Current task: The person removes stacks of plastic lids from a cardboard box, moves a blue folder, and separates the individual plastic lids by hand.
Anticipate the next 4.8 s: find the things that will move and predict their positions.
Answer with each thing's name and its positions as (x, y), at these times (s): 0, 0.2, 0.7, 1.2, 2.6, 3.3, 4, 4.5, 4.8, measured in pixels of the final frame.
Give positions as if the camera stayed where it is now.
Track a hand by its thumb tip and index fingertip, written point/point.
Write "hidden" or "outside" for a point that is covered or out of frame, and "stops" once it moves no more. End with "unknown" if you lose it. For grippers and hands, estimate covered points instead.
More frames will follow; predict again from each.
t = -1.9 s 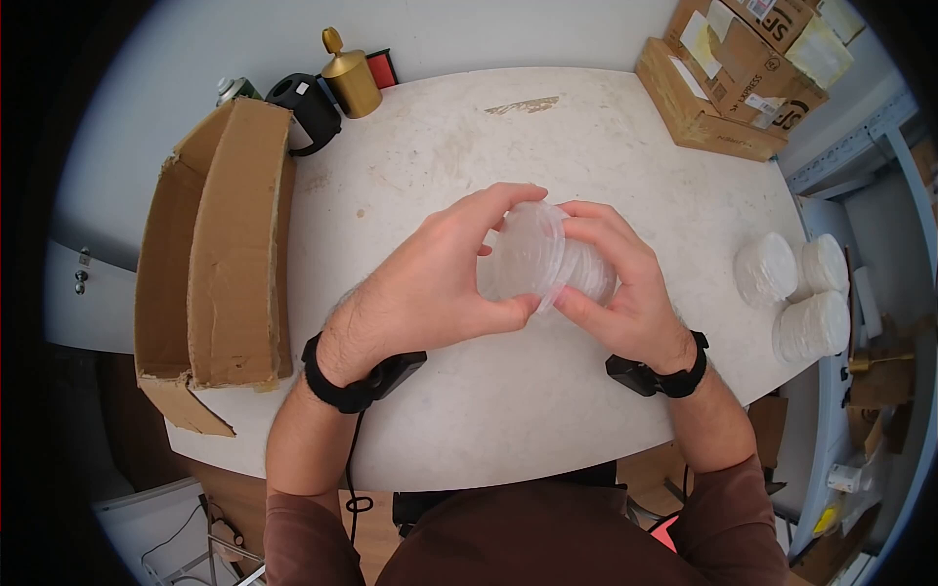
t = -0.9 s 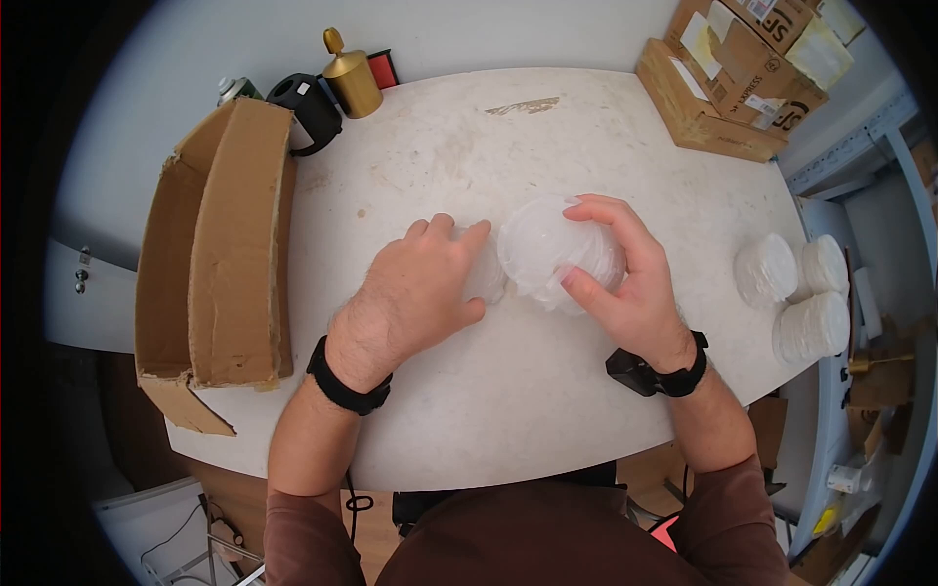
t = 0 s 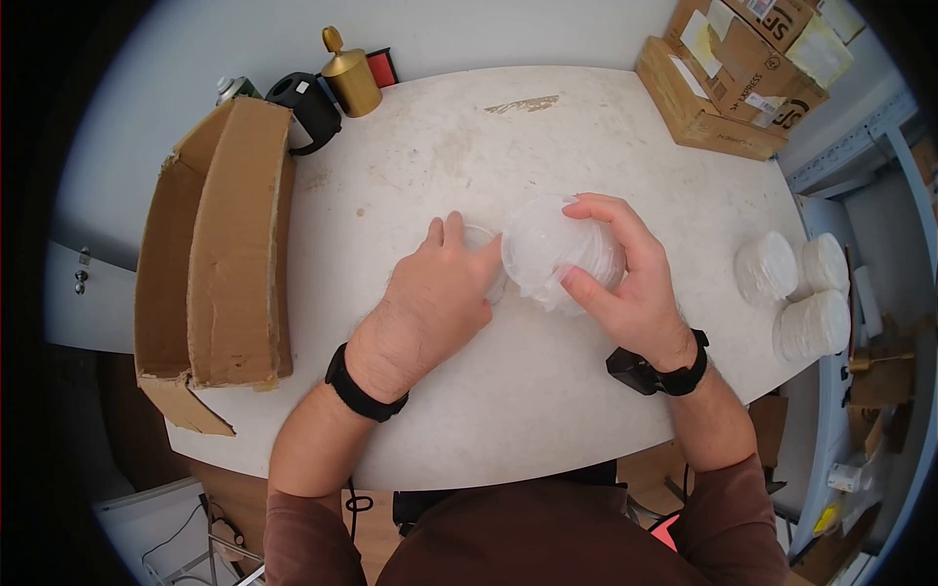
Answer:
left hand: (471, 306)/(493, 246) (480, 302)/(489, 244) (516, 325)/(477, 270) (468, 296)/(452, 180) (467, 299)/(469, 232) (467, 306)/(460, 246) (476, 294)/(497, 215) (504, 290)/(507, 224) (505, 314)/(512, 217)

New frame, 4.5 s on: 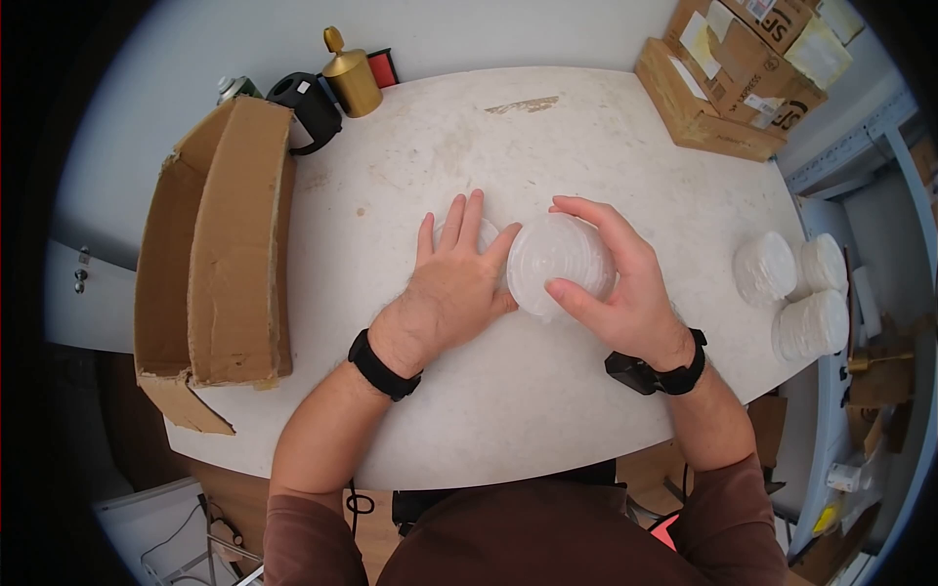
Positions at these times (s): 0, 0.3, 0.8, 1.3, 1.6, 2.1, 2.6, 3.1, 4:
clear plastic lid: hidden hidden hidden (542, 250) (528, 243) (475, 256) (479, 256) (477, 257) (457, 242)
left hand: (504, 290)/(507, 224) (505, 314)/(512, 217) (549, 317)/(565, 192) (520, 296)/(559, 188) (513, 286)/(545, 178) (472, 272)/(465, 214) (488, 285)/(472, 242) (479, 289)/(458, 251) (543, 331)/(536, 262)

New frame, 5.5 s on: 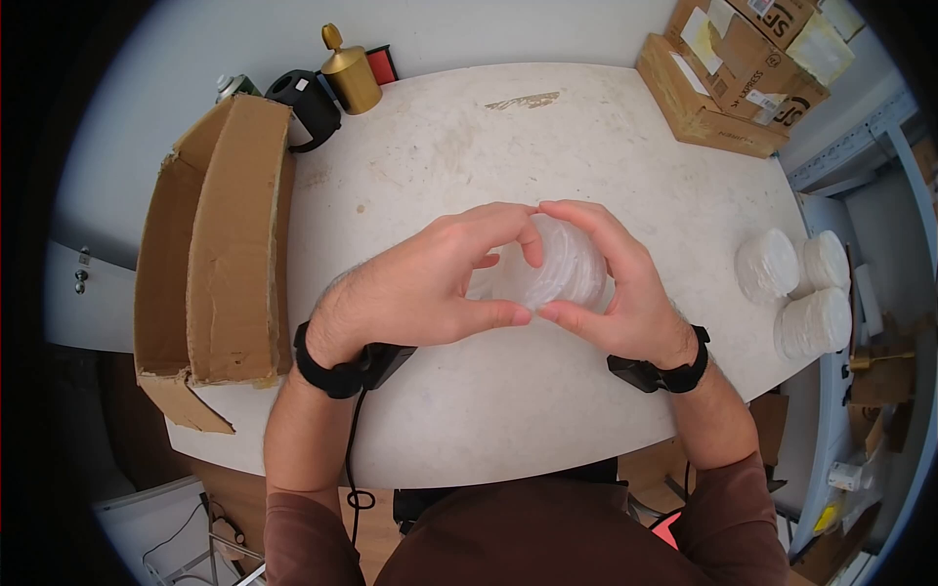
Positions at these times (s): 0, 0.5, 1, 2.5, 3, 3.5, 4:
wrapped stack of clear plastic lids: (563, 264) (558, 261) (559, 262) (567, 248) (559, 247) (563, 241) (572, 232)
clear plastic lid: hidden hidden hidden (503, 235) (477, 253) stops
left hand: (515, 318)/(529, 267) (532, 317)/(534, 264) (536, 317)/(535, 266) (500, 284)/(520, 191) (472, 293)/(470, 224) (470, 288)/(486, 201) (472, 293)/(479, 218)
right hand: (545, 308)/(544, 208) (552, 303)/(544, 205) (565, 302)/(541, 208) (571, 289)/(563, 193) (568, 284)/(566, 191) (573, 278)/(574, 186) (577, 266)/(588, 179)

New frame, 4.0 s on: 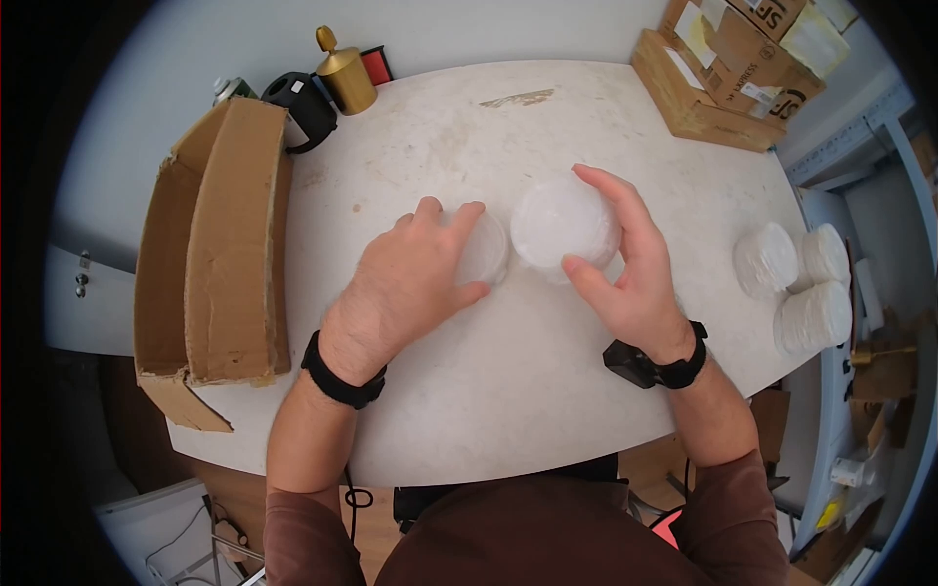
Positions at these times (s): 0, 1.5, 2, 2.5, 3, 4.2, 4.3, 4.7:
clear plastic lid: (475, 246) (475, 223) hidden hidden hidden hidden hidden hidden
left hand: (467, 290)/(473, 214) (505, 270)/(491, 252) (513, 279)/(491, 191) (559, 291)/(548, 177) (543, 282)/(556, 195) (538, 265)/(539, 213) (526, 256)/(537, 205) (518, 244)/(542, 162)
right hand: (570, 260)/(580, 173) (574, 249)/(595, 165) (576, 251)/(595, 166) (568, 261)/(578, 173) (559, 265)/(576, 175) (563, 261)/(574, 176) (564, 262)/(575, 175) (552, 277)/(564, 182)

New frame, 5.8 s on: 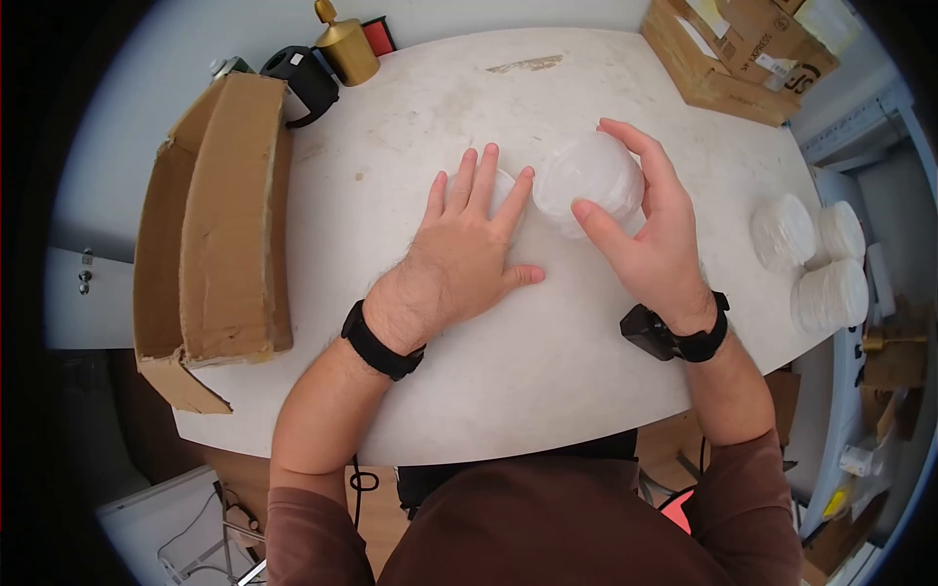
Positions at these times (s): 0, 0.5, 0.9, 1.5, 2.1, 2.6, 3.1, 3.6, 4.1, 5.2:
wrapped stack of clear plastic lids: (588, 182) (566, 206) (574, 202) (577, 210) (577, 200) (577, 197) (577, 195) (577, 193) (570, 202) (566, 218)
clear plastic lid: hidden hidden (547, 193) (527, 181) (504, 165) (489, 203) (491, 203) (491, 200) (491, 200) hidden
left hand: (530, 264)/(521, 170) (545, 282)/(566, 145) (539, 260)/(556, 139) (506, 233)/(536, 120) (509, 231)/(529, 116) (486, 237)/(476, 183) (482, 237)/(469, 202) (483, 241)/(474, 224) (510, 260)/(486, 216) (511, 260)/(540, 166)
right hand: (579, 205)/(606, 127) (558, 254)/(574, 141) (558, 252)/(582, 130) (562, 248)/(578, 137) (561, 243)/(576, 139) unknown

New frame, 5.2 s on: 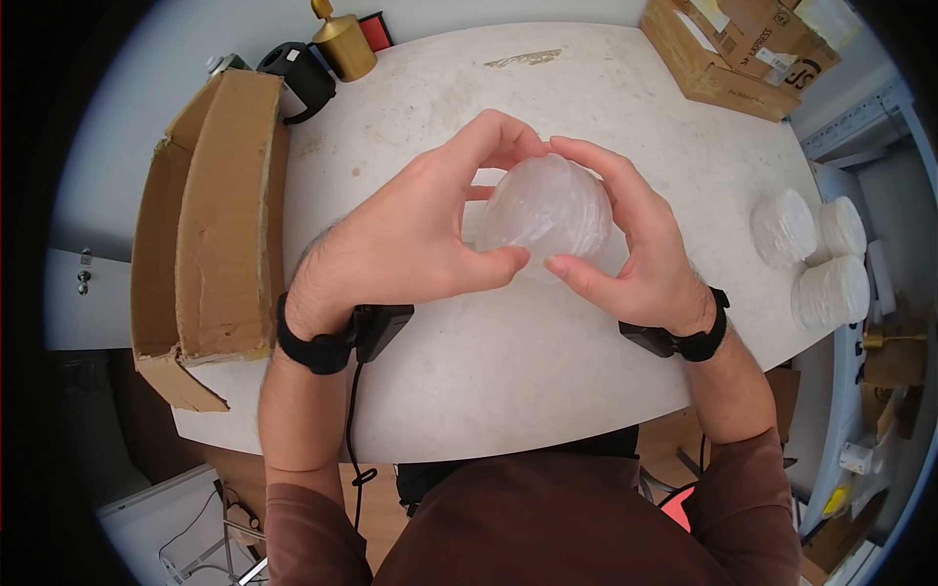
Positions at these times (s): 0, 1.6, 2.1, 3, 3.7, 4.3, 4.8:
wrapped stack of clear plastic lids: (564, 211) hidden (579, 186) (572, 200) (577, 199) (572, 199) (583, 197)
clear plastic lid: (528, 207) (490, 189) (484, 189) hidden hidden hidden hidden
left hand: (508, 254)/(537, 158) (493, 233)/(474, 178) (493, 231)/(485, 183) (546, 269)/(550, 189) (547, 263)/(540, 200) (545, 260)/(545, 203) (514, 238)/(539, 147)

